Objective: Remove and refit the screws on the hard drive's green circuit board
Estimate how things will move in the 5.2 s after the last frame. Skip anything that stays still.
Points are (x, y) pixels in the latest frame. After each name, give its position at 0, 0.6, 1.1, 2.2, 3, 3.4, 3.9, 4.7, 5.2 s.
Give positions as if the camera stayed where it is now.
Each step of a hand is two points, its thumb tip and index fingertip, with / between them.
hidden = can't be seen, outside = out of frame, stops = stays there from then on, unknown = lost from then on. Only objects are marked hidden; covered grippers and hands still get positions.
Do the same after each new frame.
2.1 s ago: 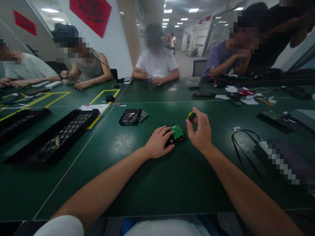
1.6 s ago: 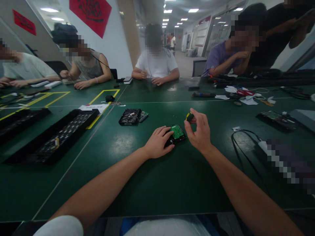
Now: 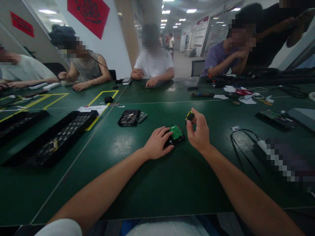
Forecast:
right hand: (188, 121)/(192, 107) (186, 122)/(189, 109) (185, 122)/(190, 109) (183, 124)/(188, 108) stops

